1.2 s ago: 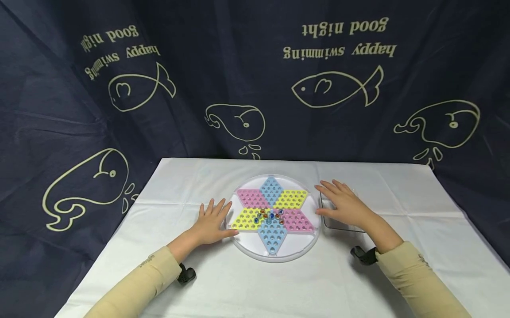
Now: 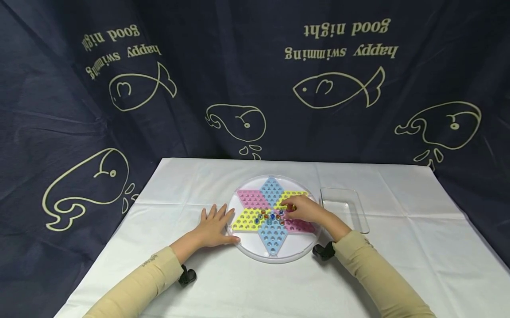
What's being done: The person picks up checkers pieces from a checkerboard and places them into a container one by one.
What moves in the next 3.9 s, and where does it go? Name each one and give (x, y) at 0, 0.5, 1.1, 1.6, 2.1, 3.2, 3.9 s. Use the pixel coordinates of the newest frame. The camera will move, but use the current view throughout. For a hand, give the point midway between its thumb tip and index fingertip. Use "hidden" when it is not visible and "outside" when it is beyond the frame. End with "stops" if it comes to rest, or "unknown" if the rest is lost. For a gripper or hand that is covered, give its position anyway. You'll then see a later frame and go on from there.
blue glass marble: (280, 212) (280, 212) (281, 212) (281, 212) (282, 210) (300, 193) (323, 187)
right hand: (287, 212) (285, 214) (284, 214) (285, 214) (285, 214) (304, 195) (328, 190)

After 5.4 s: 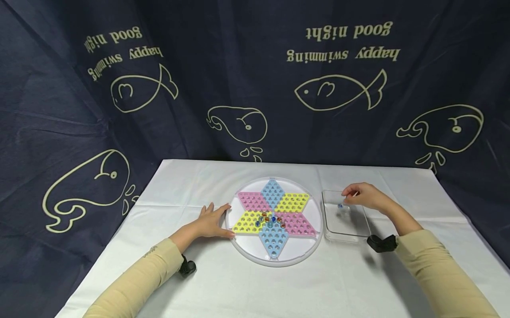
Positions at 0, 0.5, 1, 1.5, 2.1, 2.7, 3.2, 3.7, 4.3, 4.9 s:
amber swirl glass marble: (283, 225) (283, 225) (283, 225) (283, 225) (283, 225) (283, 224) (283, 223) (284, 222) (290, 207) (303, 193)
right hand: (347, 199) (342, 196) (316, 203) (300, 212) (289, 225) (288, 228) (288, 229) (289, 226) (295, 210) (308, 195)

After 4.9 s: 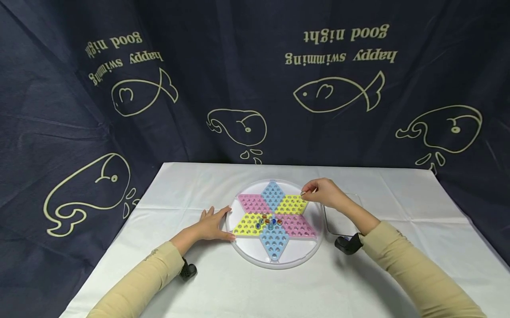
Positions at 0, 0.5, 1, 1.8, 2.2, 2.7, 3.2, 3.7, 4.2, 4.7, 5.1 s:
amber swirl glass marble: (303, 194) (321, 186) (336, 185) (349, 193) (351, 194) (344, 211) stops
right hand: (308, 197) (325, 189) (340, 188) (352, 195) (354, 195) (349, 192) (328, 192) (307, 198) (294, 209) (286, 221) (283, 224)

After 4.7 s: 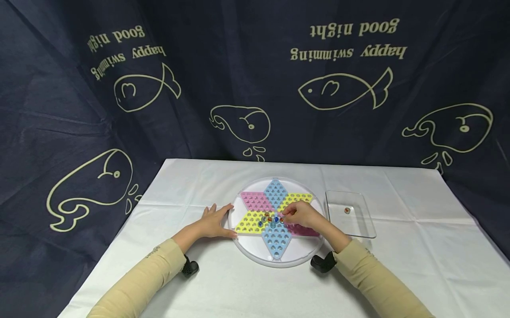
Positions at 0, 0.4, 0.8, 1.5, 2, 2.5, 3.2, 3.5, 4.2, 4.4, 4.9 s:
red glass marble: (282, 220) (282, 219) (282, 218) (283, 217) (290, 205) (300, 192) (317, 184) (323, 183) (337, 183) (340, 184) (349, 189)
right hand: (289, 220) (286, 223) (286, 223) (288, 219) (294, 208) (304, 195) (320, 186) (327, 185) (341, 186) (344, 187) (352, 191)

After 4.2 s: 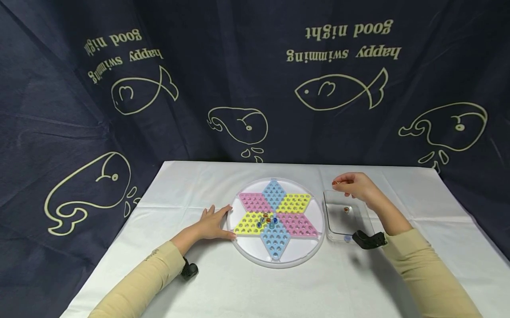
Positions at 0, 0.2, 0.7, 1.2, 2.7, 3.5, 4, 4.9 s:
red glass marble: (334, 183) (337, 183) (346, 189) (342, 201) stops
right hand: (339, 185) (342, 187) (349, 191) (352, 192) (303, 198) (283, 214) (280, 220) (279, 223)

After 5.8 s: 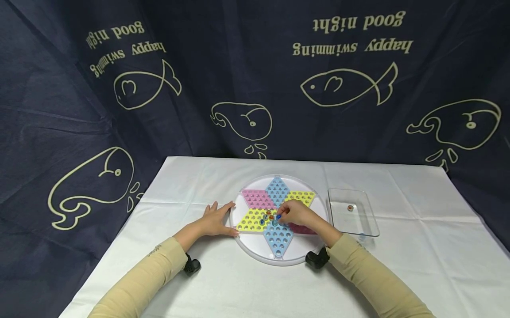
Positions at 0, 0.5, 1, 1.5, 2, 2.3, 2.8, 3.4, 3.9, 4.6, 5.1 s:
blue glass marble: (278, 216) (283, 209) (291, 201) (303, 193) (317, 188) (326, 187) (339, 188) (348, 191) (352, 195) (344, 229) (344, 229)
right hand: (283, 220) (287, 213) (296, 204) (307, 195) (321, 191) (330, 190) (342, 191) (352, 193) (357, 196) (353, 194) (332, 192)

